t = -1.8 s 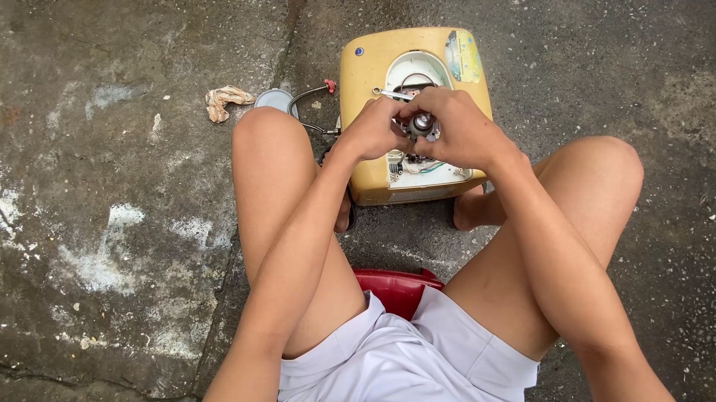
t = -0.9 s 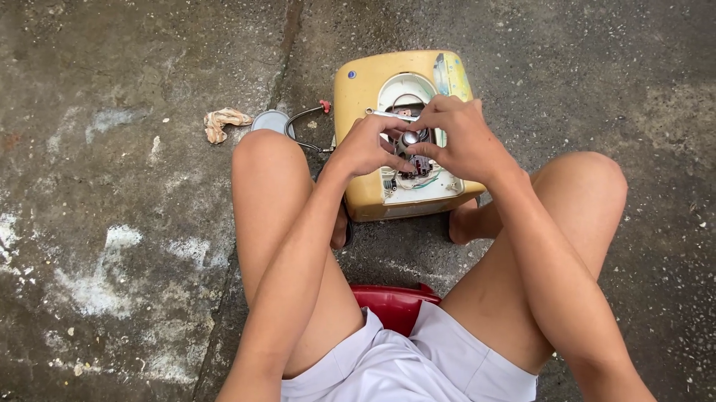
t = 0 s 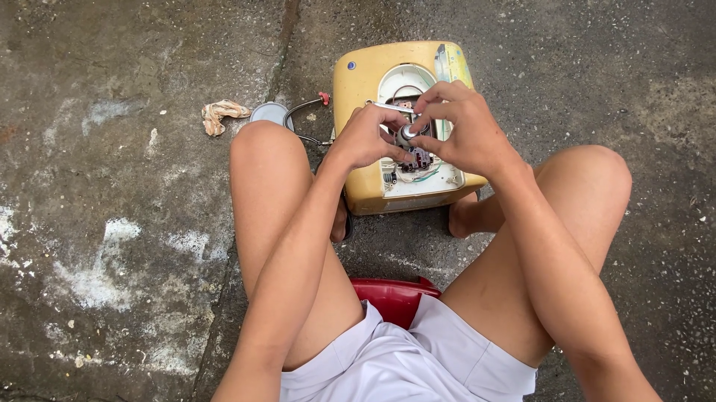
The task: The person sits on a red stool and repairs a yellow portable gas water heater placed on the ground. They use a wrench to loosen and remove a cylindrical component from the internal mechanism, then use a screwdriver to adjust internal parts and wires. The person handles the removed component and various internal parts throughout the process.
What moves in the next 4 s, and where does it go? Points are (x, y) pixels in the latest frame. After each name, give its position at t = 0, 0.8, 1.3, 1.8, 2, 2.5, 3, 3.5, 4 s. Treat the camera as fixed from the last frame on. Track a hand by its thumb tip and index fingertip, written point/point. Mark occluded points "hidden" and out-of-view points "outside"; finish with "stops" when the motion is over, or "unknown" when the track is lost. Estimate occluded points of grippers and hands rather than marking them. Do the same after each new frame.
left hand: (412, 164)/(412, 132) (414, 164)/(414, 124) (417, 167)/(418, 135) (410, 165)/(424, 121) (415, 164)/(406, 140) (419, 172)/(397, 141) (414, 167)/(421, 121) (416, 166)/(403, 124) (424, 167)/(393, 140)
right hand: (412, 142)/(415, 133) (408, 141)/(412, 123) (407, 142)/(417, 122) (430, 135)/(398, 121) (410, 147)/(406, 108) (406, 147)/(412, 128) (417, 138)/(399, 122) (413, 143)/(396, 120) (397, 145)/(419, 129)

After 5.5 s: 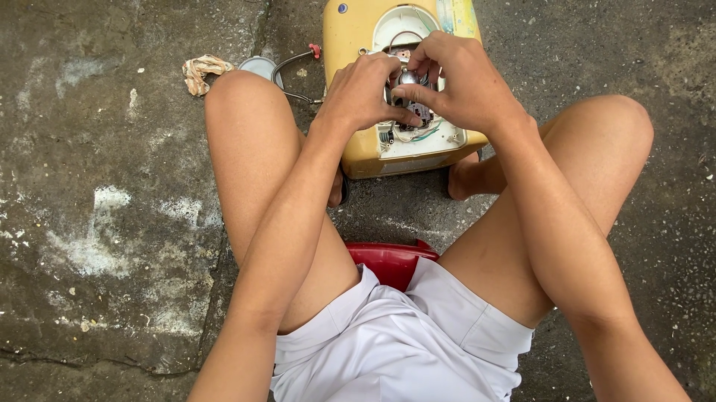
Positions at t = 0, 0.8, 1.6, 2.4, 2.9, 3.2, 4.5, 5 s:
screwdriver with grey handle and chrome cap: (406, 84) (407, 82) (409, 83) (406, 79) (406, 77) (406, 79) (422, 75) (420, 74)
left hand: (421, 125)/(391, 89) (406, 117)/(402, 82) (414, 125)/(411, 70) (406, 116)/(392, 95) (409, 120)/(405, 83) (415, 123)/(389, 95) (417, 115)/(413, 93) (423, 119)/(404, 95)
right hand: (394, 92)/(414, 72) (436, 76)/(396, 68) (401, 87)/(413, 70) (393, 90)/(424, 64) (413, 80)/(401, 63) (393, 94)/(415, 71) (423, 82)/(410, 58) (417, 81)/(416, 56)

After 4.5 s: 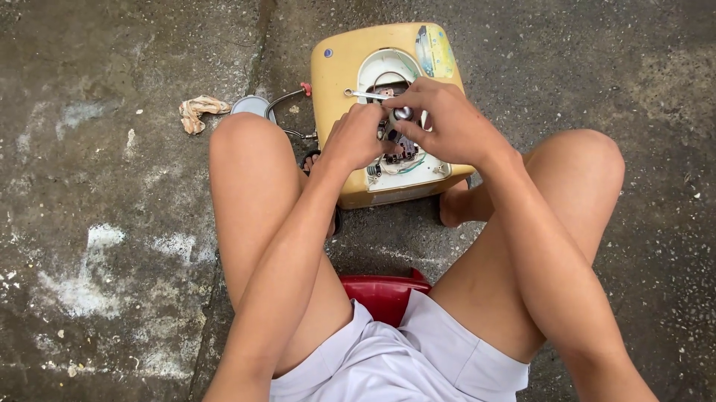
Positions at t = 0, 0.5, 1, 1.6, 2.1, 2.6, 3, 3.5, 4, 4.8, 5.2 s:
left hand: (399, 152)/(394, 131) (405, 155)/(386, 133) (401, 155)/(377, 135) (400, 153)/(393, 125) (410, 157)/(382, 127) (404, 158)/(379, 138) (406, 159)/(405, 107) (406, 154)/(385, 131) (403, 156)/(393, 132) (408, 159)/(384, 136) (403, 155)/(396, 130)
right hand: (401, 124)/(387, 102) (396, 122)/(394, 100) (380, 123)/(395, 85) (404, 115)/(387, 104) (389, 120)/(408, 115) (386, 130)/(393, 96) (394, 121)/(384, 107) (392, 122)/(410, 111) (405, 129)/(390, 104) (387, 126)/(414, 120) (401, 127)/(392, 97)

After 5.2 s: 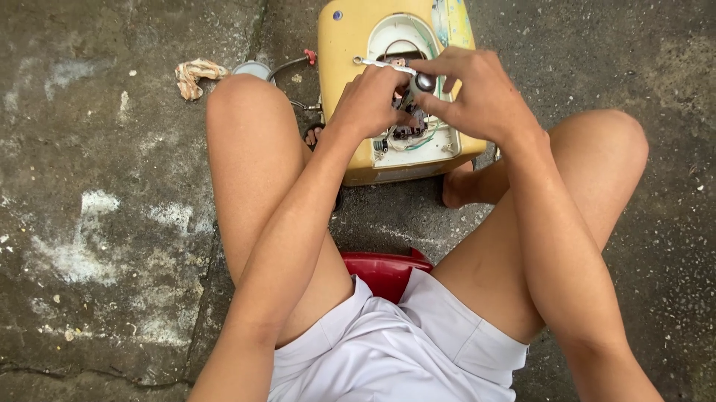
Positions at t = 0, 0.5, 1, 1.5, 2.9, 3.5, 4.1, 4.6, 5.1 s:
left hand: (415, 128)/(409, 101) (410, 132)/(403, 108) (415, 130)/(397, 106) (412, 130)/(392, 111) (414, 132)/(384, 108) (418, 138)/(383, 113) (407, 131)/(389, 113) (406, 133)/(391, 111) (401, 134)/(392, 117)
right hand: (417, 96)/(410, 63) (411, 98)/(423, 82) (404, 97)/(416, 83) (397, 97)/(420, 46) (395, 96)/(416, 85) (394, 101)/(408, 89) (408, 106)/(399, 53) (409, 107)/(397, 57) (413, 104)/(404, 77)

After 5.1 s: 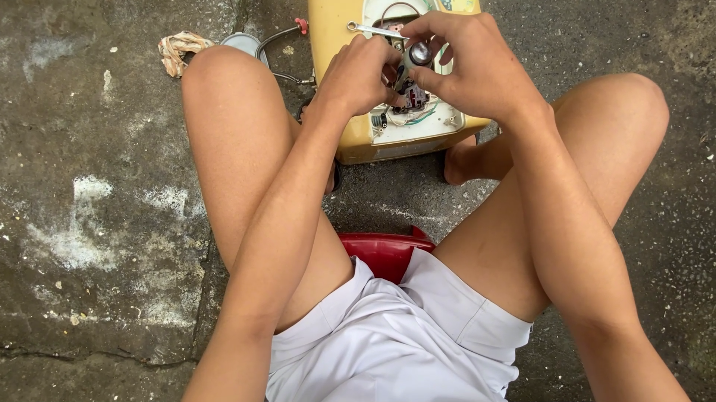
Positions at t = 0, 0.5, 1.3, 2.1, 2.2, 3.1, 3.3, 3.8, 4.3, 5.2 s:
left hand: (401, 106)/(391, 88) (407, 106)/(395, 85) (420, 106)/(398, 96) (416, 102)/(400, 88) (417, 103)/(396, 88) (420, 103)/(403, 89) (418, 104)/(409, 72) (414, 102)/(407, 83) (422, 114)/(405, 87) (418, 101)/(415, 90)
right hand: (414, 71)/(405, 40) (399, 66)/(420, 57) (406, 71)/(401, 53) (387, 70)/(428, 54) (395, 67)/(416, 49) (392, 66)/(426, 57) (427, 87)/(392, 49) (412, 85)/(388, 47) (406, 84)/(395, 59) (398, 84)/(414, 56)

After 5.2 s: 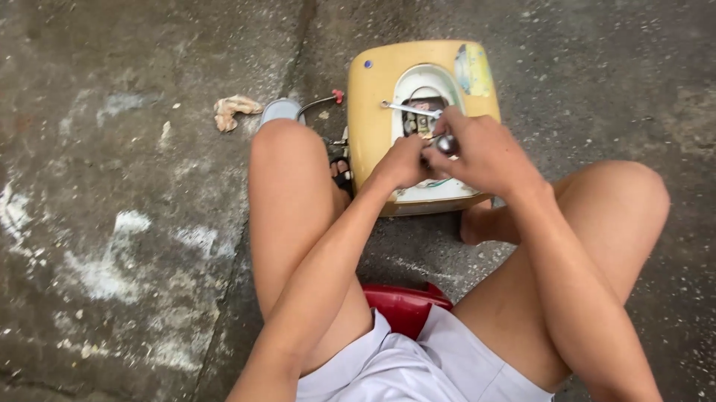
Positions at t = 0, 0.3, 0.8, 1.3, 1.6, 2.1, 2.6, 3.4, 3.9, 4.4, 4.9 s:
screwdriver with grey handle and chrome cap: (440, 150) (435, 142) (441, 138) (441, 135) (441, 138) (445, 143) (454, 137) (471, 136) (472, 144) (475, 141) (462, 163)
left hand: (442, 172)/(438, 161) (439, 171)/(430, 165) (434, 165)/(443, 169) (439, 162)/(432, 164) (436, 163)/(435, 167) (446, 171)/(432, 169) (453, 173)/(443, 162) (394, 168)/(408, 159) (402, 179)/(398, 178) (408, 168)/(404, 170) (399, 155)/(391, 152)
right hand: (427, 158)/(441, 137) (419, 152)/(439, 126) (420, 145)/(446, 127) (424, 123)/(459, 132) (434, 150)/(423, 109) (449, 148)/(438, 129) (447, 147)/(449, 130) (452, 141)/(466, 141) (456, 147)/(466, 145) (461, 139)/(479, 147) (483, 158)/(504, 164)

